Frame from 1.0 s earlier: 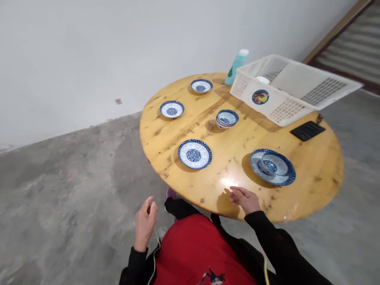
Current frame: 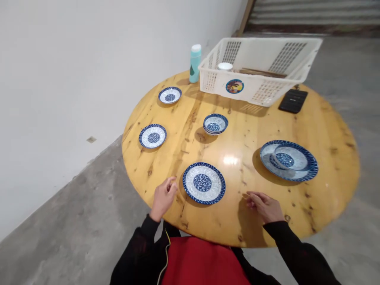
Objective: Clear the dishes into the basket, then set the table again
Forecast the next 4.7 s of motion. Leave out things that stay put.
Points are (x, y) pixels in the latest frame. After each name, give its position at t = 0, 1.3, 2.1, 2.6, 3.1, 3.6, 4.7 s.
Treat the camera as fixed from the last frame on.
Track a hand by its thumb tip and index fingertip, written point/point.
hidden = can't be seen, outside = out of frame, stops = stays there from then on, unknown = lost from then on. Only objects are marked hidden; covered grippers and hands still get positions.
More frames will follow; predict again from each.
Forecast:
small blue-and-white bowl: (216, 124) (219, 124) (213, 169) (209, 181) stops
left hand: (175, 184)/(177, 180) (207, 121)/(208, 118) (196, 164)/(203, 159) (195, 172)/(205, 172) (188, 165)/(195, 165) (183, 167)/(189, 167) (177, 168)/(184, 167)
right hand: (249, 193)/(247, 193) (227, 125)/(226, 124) (221, 173)/(221, 179) (217, 187)/(218, 194) (220, 188)/(223, 193) (216, 192)/(220, 194) (215, 211)/(220, 213)

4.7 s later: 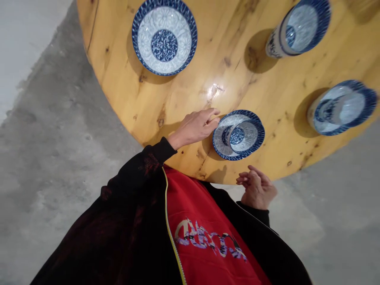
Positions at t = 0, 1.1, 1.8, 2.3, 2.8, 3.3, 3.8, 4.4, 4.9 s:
left hand: (216, 120)/(220, 117) (189, 200)/(189, 187) (181, 203)/(182, 190) (104, 162)/(112, 150) (100, 142)/(112, 136) (111, 111)/(120, 109) (132, 103)/(140, 102) (133, 82)/(141, 85) (134, 74)/(142, 78)
right hand: (250, 170)/(248, 168) (211, 207)/(206, 197) (204, 205)/(200, 195) (159, 174)/(161, 167) (198, 167)/(199, 166) (232, 147)/(231, 147) (229, 147)/(232, 148) (227, 146)/(229, 148) (226, 146)/(229, 149)

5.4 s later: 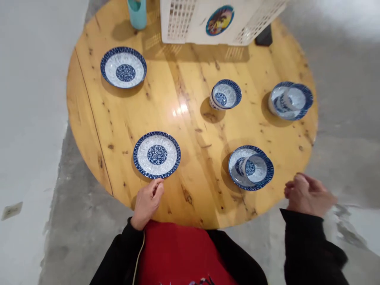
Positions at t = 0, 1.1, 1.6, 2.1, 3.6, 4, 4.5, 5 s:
small blue-and-white bowl: (226, 94) (222, 95) (199, 117) (171, 143) (168, 157) (169, 156) (170, 156) (165, 157)
left hand: (162, 185)/(166, 184) (213, 101)/(207, 92) (215, 100)/(218, 81) (155, 146)/(160, 138) (148, 157)/(150, 161) (149, 156)/(156, 157) (148, 156)/(156, 155) unknown
right hand: (287, 176)/(290, 173) (230, 102)/(230, 100) unknown

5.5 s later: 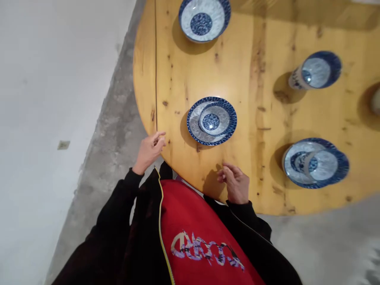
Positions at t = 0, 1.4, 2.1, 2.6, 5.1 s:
small blue-and-white bowl: (318, 70) (318, 70) (318, 70) (318, 70) (263, 43)
left hand: (163, 140)/(167, 136) (161, 191)/(164, 183) (111, 146)/(121, 142) (129, 108)/(138, 110) (235, 29)/(234, 40)
right hand: (223, 166)/(222, 165) (194, 194)/(192, 187) (168, 164)/(173, 160) (207, 137)/(207, 139) (255, 57)/(257, 50)

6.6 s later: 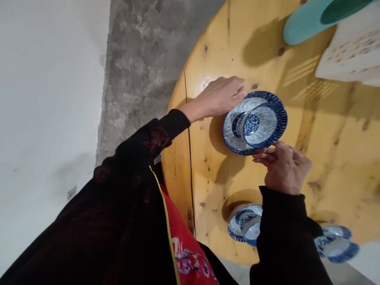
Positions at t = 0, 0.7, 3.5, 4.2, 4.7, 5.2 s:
small blue-and-white bowl: (260, 125) (290, 110) stops
left hand: (236, 91)/(231, 102) (182, 157)/(187, 153) outside outside outside outside
right hand: (274, 143)/(268, 147) (222, 189)/(219, 185) unknown

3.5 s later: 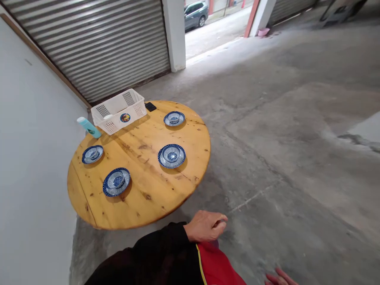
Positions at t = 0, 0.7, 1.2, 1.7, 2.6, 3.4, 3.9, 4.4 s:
left hand: (223, 226)/(229, 223) (244, 163)/(247, 162) (232, 142)/(234, 142) (253, 112)/(252, 114) (235, 93)/(234, 95) (205, 89)/(203, 92) (192, 81)/(191, 84) (179, 86)/(178, 88)

